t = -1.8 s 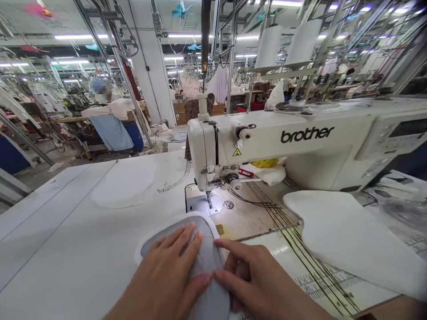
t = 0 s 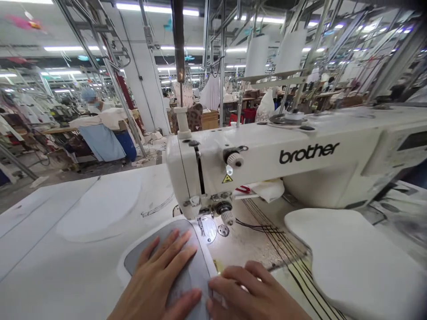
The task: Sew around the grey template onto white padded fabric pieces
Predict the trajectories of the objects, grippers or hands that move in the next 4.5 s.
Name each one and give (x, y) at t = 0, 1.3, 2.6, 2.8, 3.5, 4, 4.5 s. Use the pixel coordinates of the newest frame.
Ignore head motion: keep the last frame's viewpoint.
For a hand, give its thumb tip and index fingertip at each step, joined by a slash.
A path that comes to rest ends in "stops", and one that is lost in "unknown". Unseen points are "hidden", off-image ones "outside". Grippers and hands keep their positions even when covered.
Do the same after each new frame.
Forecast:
grey template: (175, 267) (170, 240) (159, 223) (156, 222) (150, 230) (146, 241) (142, 251)
white padded fabric piece: (183, 262) (171, 253) (167, 248) (166, 247) (161, 252) (158, 257) (157, 264)
left hand: (194, 289)/(198, 247) (192, 253)/(204, 247) (190, 243)/(201, 241) (189, 241)/(200, 239) (188, 239)/(201, 238) (186, 239)/(199, 236) (185, 244)/(201, 234)
right hand: (215, 290)/(213, 295) (205, 273)/(204, 266) (205, 269)/(201, 253) (205, 267)/(200, 247) (205, 260)/(202, 247) (213, 251)/(205, 246) (215, 252)/(206, 250)

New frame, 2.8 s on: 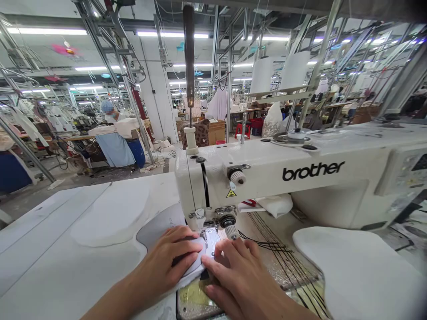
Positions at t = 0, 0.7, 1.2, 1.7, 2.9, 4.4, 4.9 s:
grey template: (162, 231) (156, 238) (152, 249) (148, 260) (155, 275) (159, 275) (156, 260)
white padded fabric piece: (170, 258) (166, 262) (163, 267) (161, 274) (164, 287) (164, 291) (166, 276)
left hand: (193, 253)/(205, 252) (193, 251)/(205, 250) (191, 251)/(203, 248) (190, 256)/(206, 246) (195, 260)/(203, 245) (197, 270)/(204, 248) (193, 252)/(201, 244)
right hand: (209, 283)/(204, 260) (209, 274)/(206, 260) (218, 266)/(209, 260) (220, 266)/(210, 264) (224, 272)/(212, 276) (222, 301)/(213, 309) (218, 278)/(207, 281)

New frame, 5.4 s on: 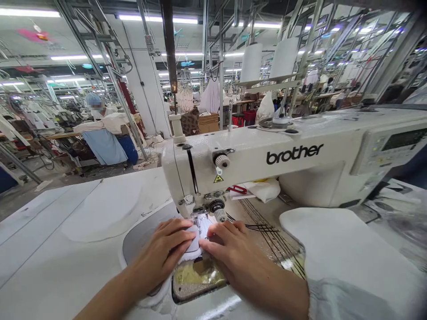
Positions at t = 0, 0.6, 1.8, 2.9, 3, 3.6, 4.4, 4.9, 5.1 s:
grey template: (150, 242) (145, 242) (143, 259) (165, 269) (168, 271) (190, 286) (190, 285) (191, 281) (190, 276)
white padded fabric piece: (160, 253) (156, 254) (153, 268) (168, 271) (170, 272) (187, 283) (186, 282) (186, 278) (183, 274)
left hand: (189, 240)/(199, 240) (190, 239)/(199, 236) (183, 243)/(199, 234) (187, 245)/(201, 231) (186, 244)/(200, 230) (191, 248)/(197, 231) (190, 246)/(197, 230) (190, 235)/(196, 227) (190, 231)/(194, 225)
right hand: (214, 250)/(202, 250) (215, 249)/(201, 245) (215, 250)/(209, 254) (215, 250)/(210, 255) (215, 250)/(209, 254) (233, 287)/(215, 279) (232, 280)/(218, 276) (229, 259)/(217, 259) (227, 258)/(214, 256)

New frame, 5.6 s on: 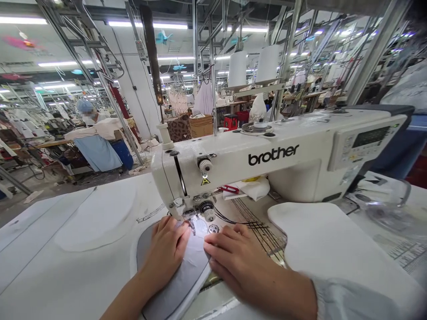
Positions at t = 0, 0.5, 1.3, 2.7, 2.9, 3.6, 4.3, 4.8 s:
grey template: (181, 271) (175, 261) (170, 244) (162, 224) (159, 222) (157, 220) (155, 219) (151, 226)
white padded fabric piece: (177, 271) (173, 263) (170, 247) (167, 234) (164, 231) (162, 230) (159, 230) (154, 237)
left hand: (187, 230)/(187, 239) (188, 226)/(180, 242) (182, 233)/(185, 224) (183, 240)/(193, 239) (183, 236)/(193, 235) (182, 236)/(191, 235) (177, 236)/(192, 236) (177, 239)/(192, 234)
right hand: (211, 258)/(206, 257) (201, 260)/(203, 257) (200, 265)/(197, 261) (196, 263)/(191, 249) (197, 257)/(191, 244) (198, 255)/(190, 245) (200, 249)/(191, 243) (201, 250)/(190, 243)

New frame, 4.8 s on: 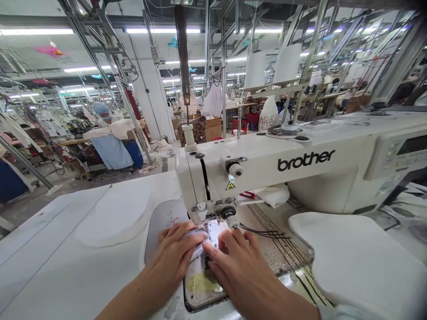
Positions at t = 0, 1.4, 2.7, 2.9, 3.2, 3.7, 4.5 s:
grey template: (167, 227) (158, 247) (156, 277) (157, 277) (161, 275) (163, 271) (167, 256)
white padded fabric piece: (169, 238) (164, 257) (165, 279) (165, 280) (167, 278) (170, 275) (171, 263)
left hand: (193, 242)/(208, 238) (195, 250)/(207, 240) (198, 252)/(206, 238) (197, 251)/(204, 236) (197, 258)/(207, 240) (196, 243)/(202, 231) (198, 256)/(211, 250)
right hand: (218, 257)/(207, 248) (221, 255)/(215, 254) (227, 246)/(221, 248) (221, 275)/(217, 272) (215, 294)/(216, 289) (218, 273)/(213, 271) (221, 274)/(221, 273)

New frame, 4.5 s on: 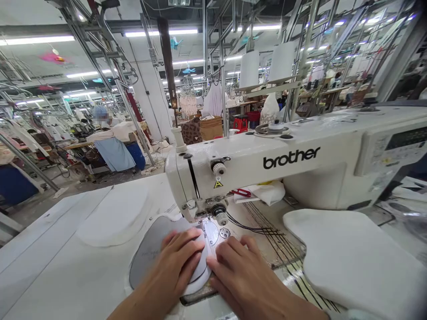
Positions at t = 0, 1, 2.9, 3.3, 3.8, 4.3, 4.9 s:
grey template: (160, 252) (161, 235) (59, 272) stops
white padded fabric piece: (167, 260) (168, 247) (170, 250) (179, 248) (171, 244) (163, 249) (164, 248)
left hand: (193, 253)/(206, 247) (191, 244)/(205, 247) (165, 259)/(173, 246) (198, 245)/(205, 242) (198, 248)/(206, 241) (198, 246)/(209, 241) (193, 254)/(209, 244)
right hand: (214, 269)/(214, 269) (215, 260)/(219, 273) (217, 262)/(213, 266) (211, 259)/(211, 256) (212, 258)/(214, 258) (218, 258)/(215, 264) (220, 263)/(215, 266)

